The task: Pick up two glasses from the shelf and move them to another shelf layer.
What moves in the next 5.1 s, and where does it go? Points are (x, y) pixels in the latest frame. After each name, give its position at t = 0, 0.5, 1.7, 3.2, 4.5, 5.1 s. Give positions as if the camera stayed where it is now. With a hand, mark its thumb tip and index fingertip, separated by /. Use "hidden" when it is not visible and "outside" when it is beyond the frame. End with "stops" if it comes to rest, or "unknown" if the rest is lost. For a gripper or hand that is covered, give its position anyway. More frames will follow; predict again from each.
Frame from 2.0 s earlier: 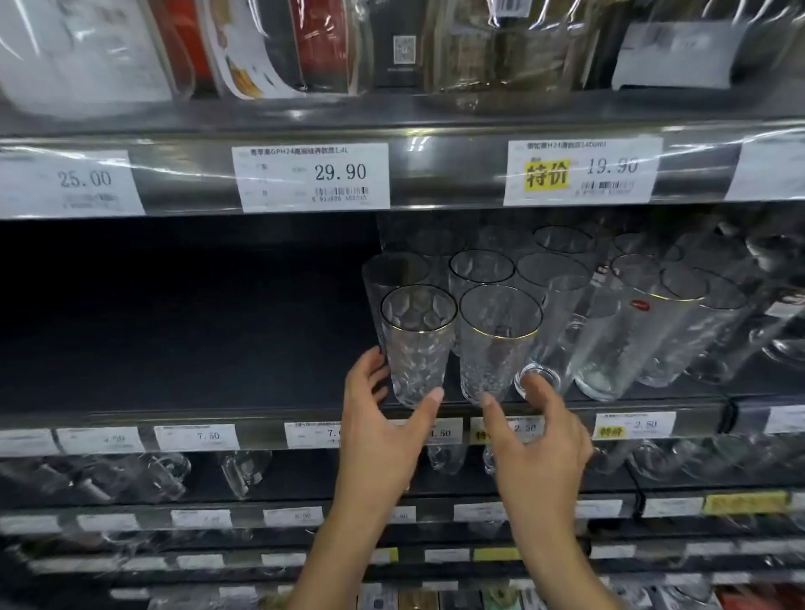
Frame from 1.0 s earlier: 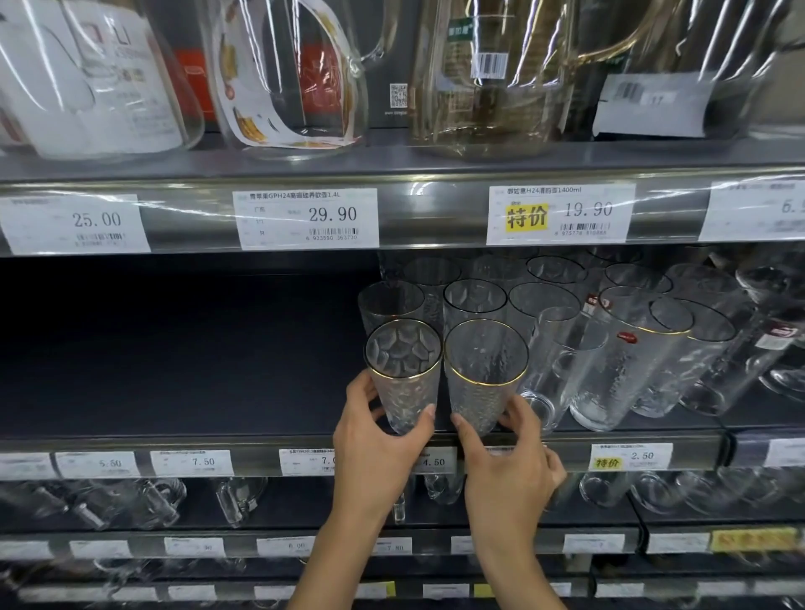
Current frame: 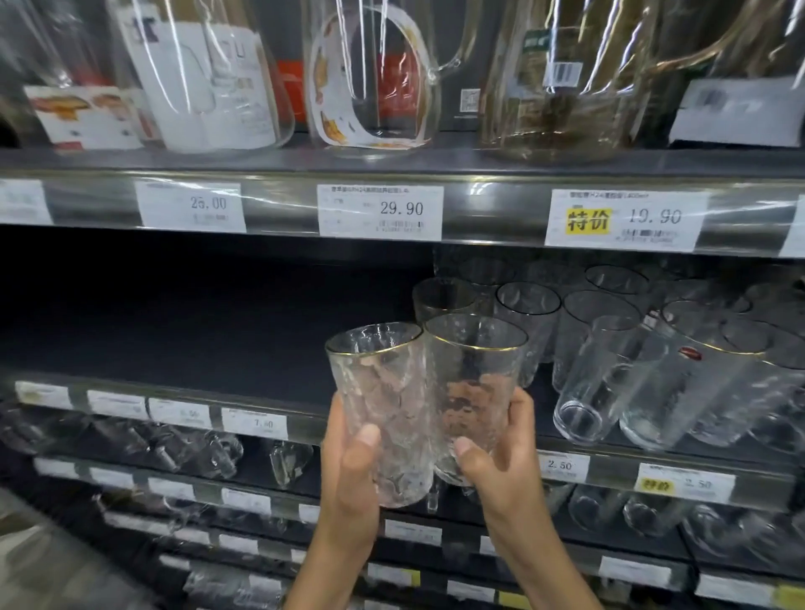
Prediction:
dimpled gold-rimmed glass: (384, 413) outside outside outside (83, 252) (122, 237)
textured gold-rimmed glass: (470, 396) (262, 536) outside (41, 300) (145, 249) (162, 235)
left hand: (383, 425)/(389, 372) (108, 604)/(167, 543) outside (31, 296)/(55, 273) (129, 263)/(113, 260) (154, 254)/(148, 242)
right hand: (450, 450)/(471, 383) (239, 538)/(254, 475) outside (42, 299)/(105, 282) (149, 273)/(184, 258) (170, 258)/(202, 243)

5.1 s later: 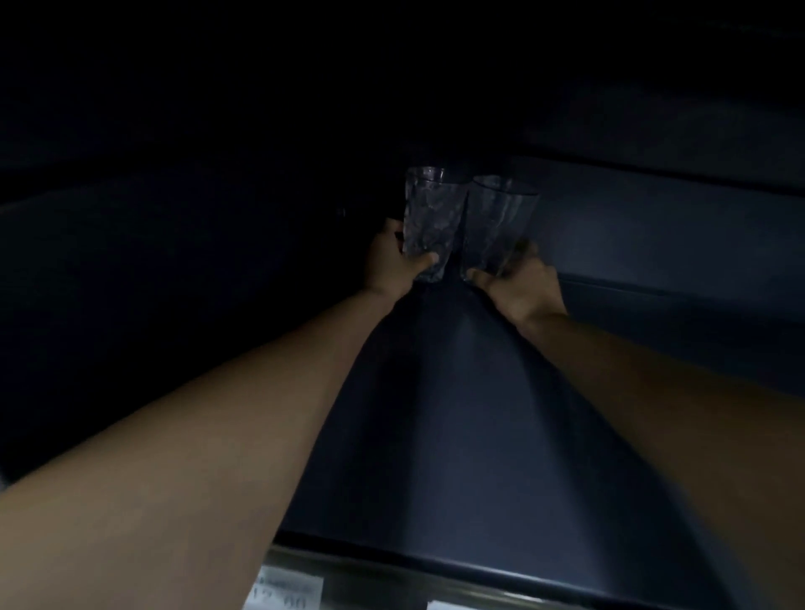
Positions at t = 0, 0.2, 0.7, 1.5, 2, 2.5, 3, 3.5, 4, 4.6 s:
left hand: (431, 257)/(407, 233) (429, 258)/(411, 229) (432, 252)/(413, 227) (426, 254)/(412, 231) (427, 255)/(410, 230) (418, 280)/(423, 278) (504, 424)/(506, 404) unknown
right hand: (465, 268)/(504, 247) (462, 262)/(500, 242) (464, 266)/(504, 247) (466, 267)/(504, 250) (464, 268)/(501, 252) (503, 289)/(518, 285) (656, 472)/(647, 461) unknown

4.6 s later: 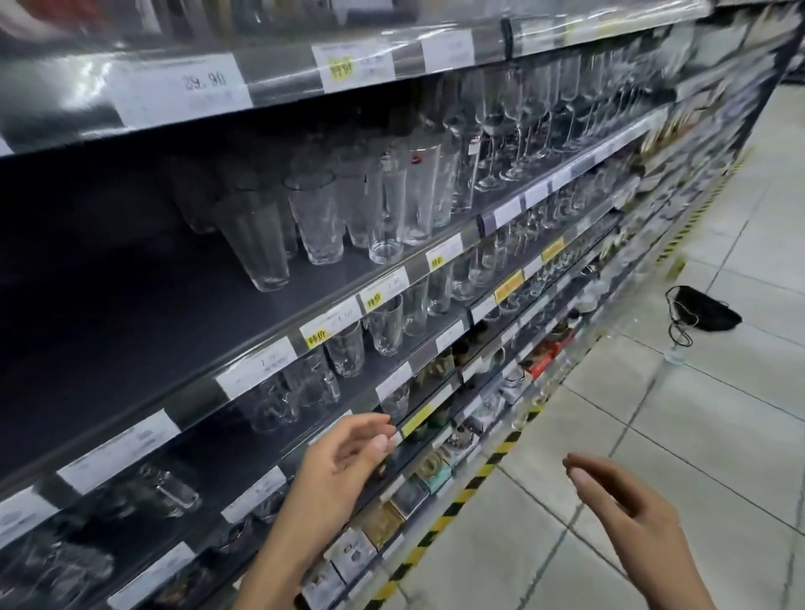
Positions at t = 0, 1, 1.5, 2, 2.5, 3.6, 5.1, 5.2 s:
straight glass with white sticker: (386, 208) (386, 208) (373, 219) (378, 216) (440, 214) outside outside outside
straight glass with red label: (444, 180) (444, 180) (443, 184) (448, 183) (496, 179) (270, 425) (51, 345) (46, 346)
left hand: (384, 438)/(392, 422) (416, 226)/(413, 226) (414, 215)/(357, 211) (414, 216)/(378, 204) (479, 197)/(415, 191) (329, 558)/outside outside outside
right hand: (567, 484)/(561, 472) (497, 198)/(494, 184) (467, 190)/(469, 162) (464, 185)/(470, 157) (521, 175)/(523, 140) (310, 403)/(238, 426) outside outside

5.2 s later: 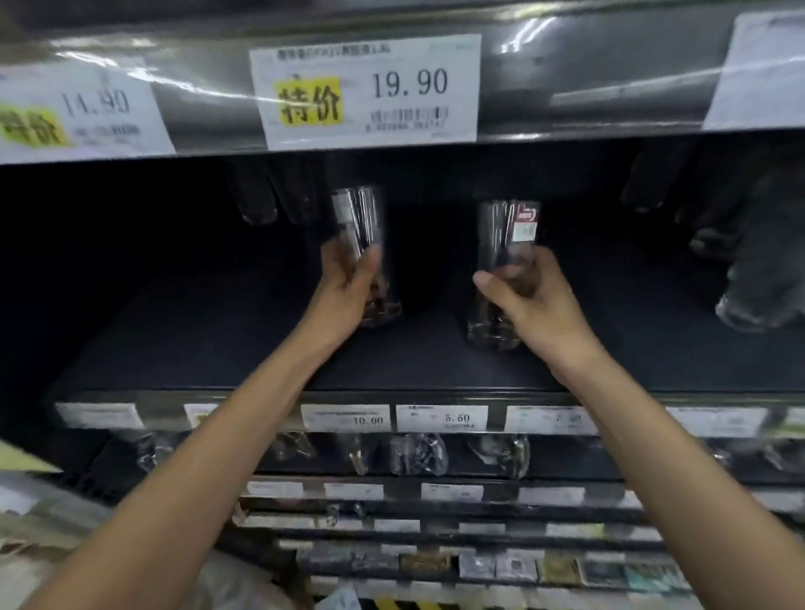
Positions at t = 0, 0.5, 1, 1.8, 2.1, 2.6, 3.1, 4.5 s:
straight glass with white sticker: (367, 257) (379, 239) (385, 197) (397, 169) (397, 169) (394, 168) (363, 168) (363, 168)
straight glass with red label: (503, 274) (472, 257) (463, 251) (452, 250) (449, 250) (448, 249) (427, 252) (388, 189)
left hand: (375, 248)/(357, 244) (402, 242)/(374, 211) (406, 206)/(381, 200) (411, 177)/(389, 173) (409, 177)/(388, 172) (408, 178)/(386, 173) (364, 262)/(356, 244) (342, 284)/(340, 253)
right hand: (475, 275)/(500, 257) (447, 277)/(487, 235) (444, 269)/(480, 232) (442, 272)/(472, 244) (442, 273)/(472, 248) (441, 273)/(471, 246) (428, 315)/(445, 259) (382, 227)/(413, 202)

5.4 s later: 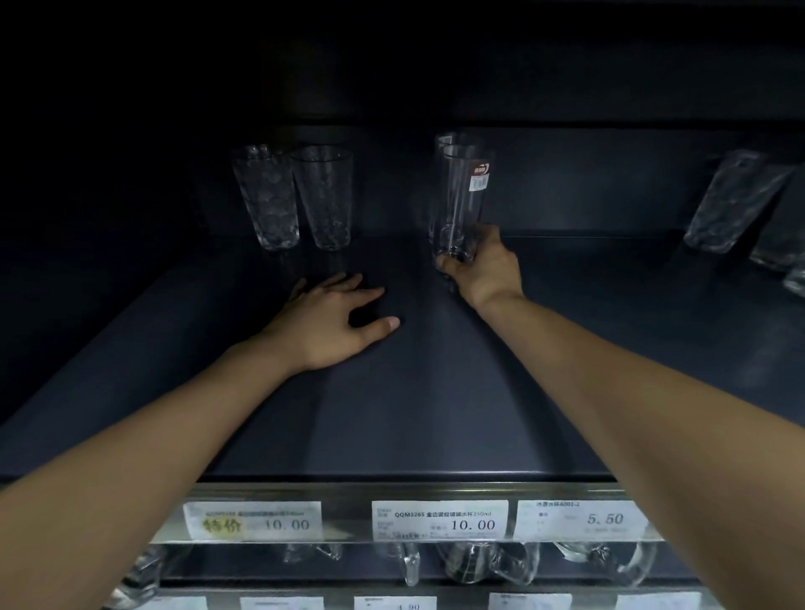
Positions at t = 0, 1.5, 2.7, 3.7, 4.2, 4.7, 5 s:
left hand: (397, 320)/(386, 283) outside outside outside outside unknown

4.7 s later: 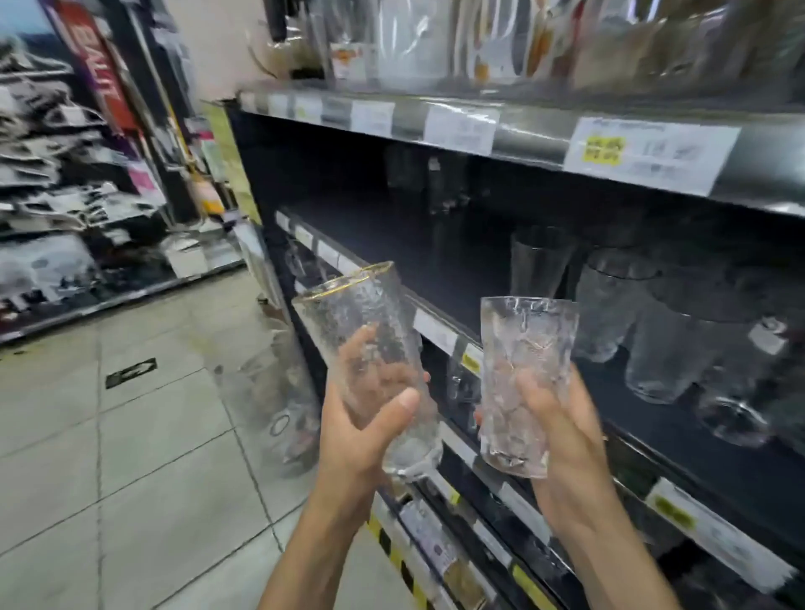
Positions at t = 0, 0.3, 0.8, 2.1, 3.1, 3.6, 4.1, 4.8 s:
tall textured gold-rimmed glass: (375, 371) (241, 368) (201, 290) (285, 182) (276, 169) (276, 169) (272, 165) (277, 169)
dimpled gold-rimmed glass: (523, 385) (366, 351) (292, 286) (326, 199) (344, 177) (366, 165) (373, 160) (377, 159)
left hand: (421, 402)/(384, 333) (254, 351)/(259, 338) (204, 274)/(224, 280) (286, 175)/(301, 178) (281, 165)/(285, 160) (279, 169)/(287, 164) (275, 169)/(284, 164) (281, 172)/(289, 167)
right hand: (513, 392)/(519, 335) (346, 342)/(363, 320) (275, 267)/(308, 269) (325, 185)/(362, 198) (334, 190)/(354, 188) (358, 182)/(370, 188) (373, 180)/(383, 178) (378, 177)/(386, 179)

